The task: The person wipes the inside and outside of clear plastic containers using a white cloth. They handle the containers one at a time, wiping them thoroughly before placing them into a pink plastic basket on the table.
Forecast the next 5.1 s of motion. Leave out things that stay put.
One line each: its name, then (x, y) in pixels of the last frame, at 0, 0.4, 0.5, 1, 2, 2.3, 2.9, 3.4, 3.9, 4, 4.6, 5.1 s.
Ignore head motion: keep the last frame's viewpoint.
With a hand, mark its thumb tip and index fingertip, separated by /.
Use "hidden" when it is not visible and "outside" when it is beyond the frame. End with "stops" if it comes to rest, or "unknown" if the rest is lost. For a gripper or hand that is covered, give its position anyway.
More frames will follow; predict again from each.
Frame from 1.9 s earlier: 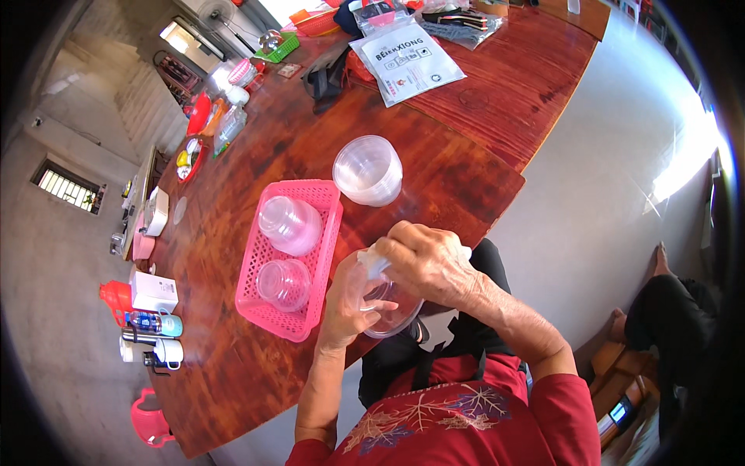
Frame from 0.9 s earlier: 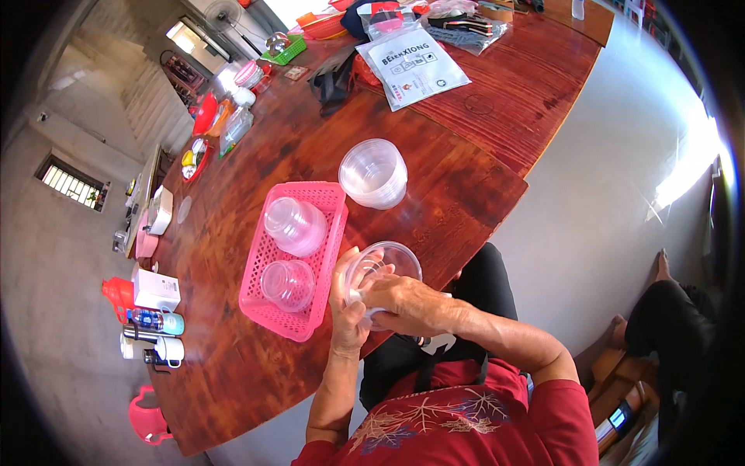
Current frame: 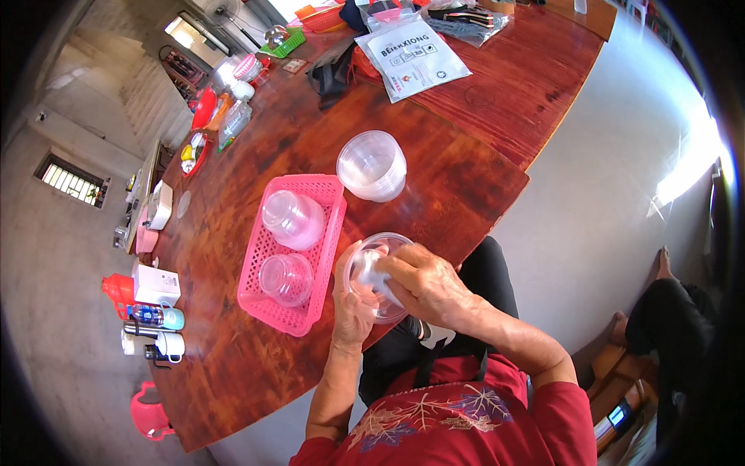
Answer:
white cloth: (375, 275) (382, 312) (402, 327) (384, 285) (366, 287) (398, 340) (422, 272) (412, 293) (404, 314) (407, 310) (413, 253) (399, 312)
clear plastic container: (380, 276) (387, 277) (378, 277) (380, 281) (380, 287) (364, 281) (384, 283) (369, 269) (384, 283) (384, 273) (395, 291) (393, 301)
left hand: (359, 296)/(359, 246) (378, 304)/(359, 242) (365, 297)/(346, 242) (391, 308)/(349, 246) (369, 320)/(352, 256) (350, 304)/(336, 254) (337, 295)/(353, 254) (328, 277)/(349, 246) (361, 285)/(365, 249) (362, 283)/(363, 247) (364, 285)/(376, 255) (420, 329)/(377, 261)
right hand: (393, 292)/(382, 275) (396, 314)/(373, 305) (418, 324)/(396, 320) (402, 307)/(391, 291) (383, 297)/(374, 274) (418, 338)/(398, 334) (413, 255)/(408, 247) (424, 295)/(412, 278) (401, 318)/(393, 310) (410, 302)/(397, 295) (424, 265)/(416, 241) (426, 306)/(403, 299)

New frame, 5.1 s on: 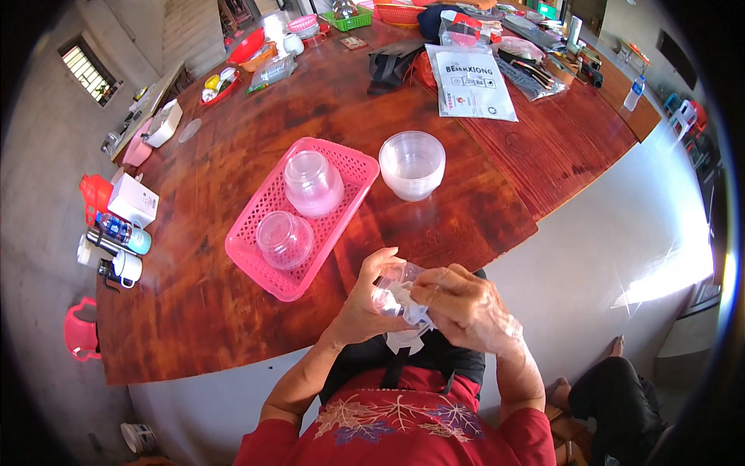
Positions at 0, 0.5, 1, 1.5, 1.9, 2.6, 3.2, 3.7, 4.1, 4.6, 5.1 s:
white cloth: (410, 305) (450, 288) (421, 299) (444, 272) (447, 251) (440, 245) (438, 242) (461, 239) (428, 240) (408, 252) (412, 261)
clear plastic container: (399, 294) (418, 316) (388, 262) (278, 231) (289, 236) stops
clear plastic container: (412, 162) (412, 162) (412, 162) (412, 162) (412, 162) (411, 160) (392, 137) (404, 234) (425, 261) (416, 274) (419, 270)
left hand: (415, 328)/(394, 252) (400, 341)/(404, 265) (345, 267)/(369, 233) (300, 243)/(258, 203) (306, 244)/(271, 204) (420, 192)/(415, 187) (405, 163)/(404, 156) (394, 244)/(397, 245) (413, 276)/(416, 268) (416, 297)/(421, 276) (415, 290)/(418, 267)
right hand: (435, 307)/(420, 293) (443, 273)/(428, 263) (427, 291)/(408, 283) (445, 262)/(443, 248) (448, 245)/(450, 233) (443, 246)/(446, 238) (443, 244)/(447, 236) (464, 244)/(467, 227) (437, 238)/(436, 221) (424, 267)/(424, 245) (406, 294)/(414, 260)

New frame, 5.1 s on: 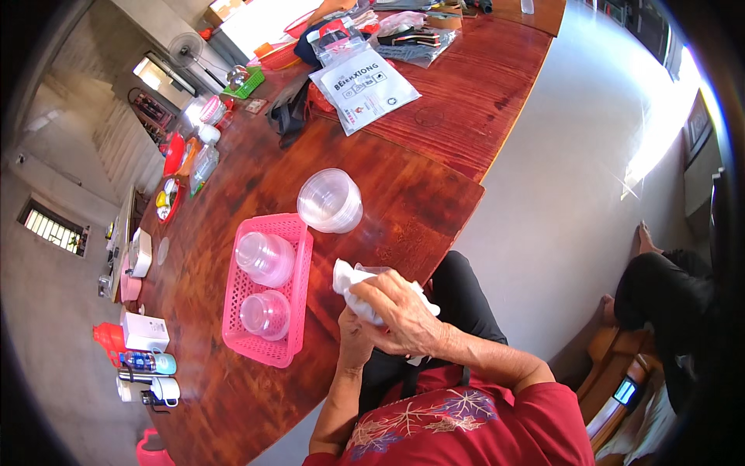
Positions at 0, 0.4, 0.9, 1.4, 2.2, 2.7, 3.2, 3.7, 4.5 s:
white cloth: (359, 291) (373, 271) (346, 275) (350, 264) (345, 302) (381, 274) (363, 303) (388, 271) (379, 287)
clear plastic container: (375, 294) (381, 300) (367, 307) (348, 297) (360, 281) (380, 305) (376, 314) (381, 307) (382, 323)
left hand: (383, 311)/(377, 289) (396, 322)/(394, 307) (387, 330)/(384, 319) (348, 316)/(344, 307) (341, 296)/(349, 272) (394, 336)/(390, 329) (394, 333)/(386, 298) (401, 340)/(398, 329) (404, 358)/(399, 350)
right hand: (371, 321)/(357, 291) (376, 273)/(370, 259) (365, 293)/(356, 276) (372, 294)/(363, 271) (375, 318)/(358, 305) (385, 271)/(366, 267) (381, 311)/(361, 299) (378, 265)/(368, 255) (378, 287)/(361, 284)

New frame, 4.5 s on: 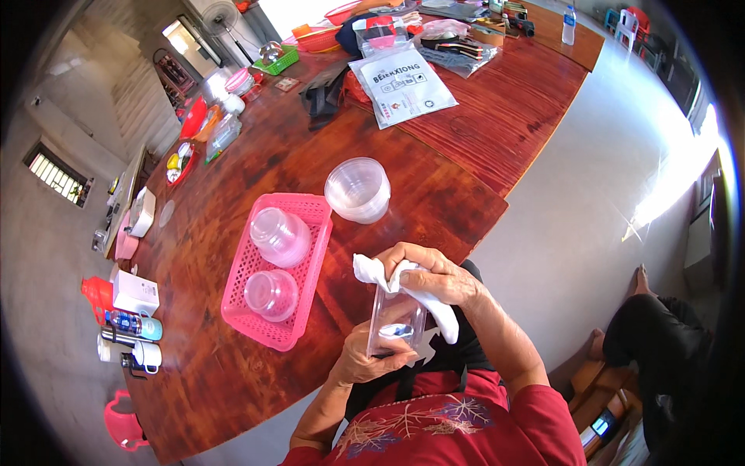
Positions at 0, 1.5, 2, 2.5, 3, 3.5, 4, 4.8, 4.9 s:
white cloth: (403, 282) (378, 275) (383, 263) (380, 273) (416, 297) (378, 311) (394, 278) (347, 304) (357, 303)
clear plastic container: (396, 319) (365, 294) (363, 290) (365, 295) (369, 282) (348, 291) (367, 302) (362, 309) (365, 310)
left hand: (411, 357)/(408, 348) (390, 331)/(381, 313) (375, 318)/(356, 310) (374, 319)/(357, 305) (337, 307)/(340, 266) (359, 300)/(331, 271) (321, 292)/(354, 267) (313, 295)/(356, 273) (316, 296)/(356, 273)
right hand: (401, 281)/(385, 276) (363, 333)/(343, 317) (385, 276)/(379, 252) (381, 275)/(371, 258) (415, 262)/(403, 245) (378, 310)/(371, 278) (393, 289)/(384, 263) (367, 324)/(349, 299) (370, 324)/(359, 302)

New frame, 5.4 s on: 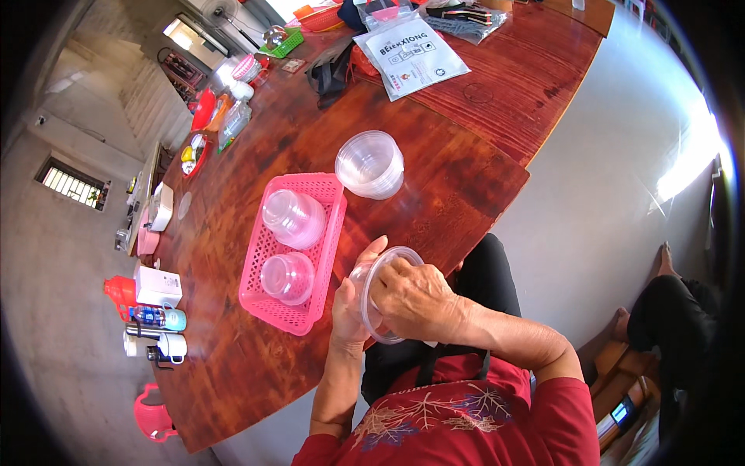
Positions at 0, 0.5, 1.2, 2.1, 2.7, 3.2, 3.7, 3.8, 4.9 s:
white cloth: (380, 287) (372, 284) (384, 229) (407, 332) (406, 313) (444, 276) (394, 260) (410, 262) (431, 318)
clear plastic container: (387, 294) (385, 289) (391, 281) (387, 286) (383, 274) (389, 294) (401, 296) (401, 294) (385, 297)
left hand: (337, 278)/(378, 242) (331, 268)/(384, 238) (336, 262)/(378, 243) (350, 282)/(376, 247) (357, 293)/(364, 242) (343, 288)/(378, 251) (369, 290)/(386, 253) (379, 298)/(386, 250) (352, 315)/(368, 254)
right hand: (386, 311)/(376, 291) (376, 306)/(363, 281) (400, 284)/(380, 258) (396, 326)/(377, 315) (402, 315)/(394, 286) (457, 285)/(440, 271) (396, 265)/(394, 233) (406, 268)/(414, 243) (435, 318)/(420, 303)

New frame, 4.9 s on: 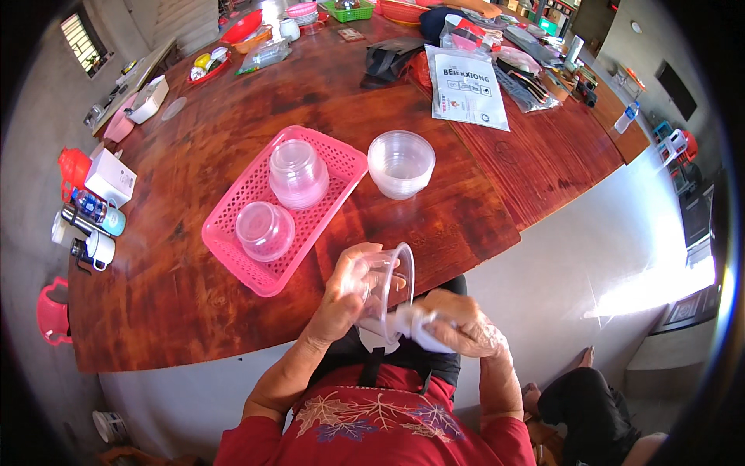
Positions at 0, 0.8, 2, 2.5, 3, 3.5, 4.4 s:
white cloth: (419, 326) (448, 302) (434, 252) (422, 253) (422, 252) (421, 247) (418, 246)
clear plastic container: (382, 291) (408, 293) (273, 218) (265, 226) stops
clear plastic container: (400, 162) (400, 162) (400, 162) (399, 162) (416, 169) (403, 152) (412, 247)
left hand: (357, 297)/(377, 243) (414, 331)/(401, 253) (307, 222)/(274, 174) (404, 198)/(403, 185) (429, 204)/(416, 198) (415, 176)/(415, 173) (411, 279)/(414, 256)
right hand: (424, 327)/(413, 309) (469, 283)/(452, 265) (442, 243)/(445, 231) (427, 250)/(435, 236) (425, 250)/(434, 237) (423, 246)/(431, 235) (408, 279)/(419, 255)

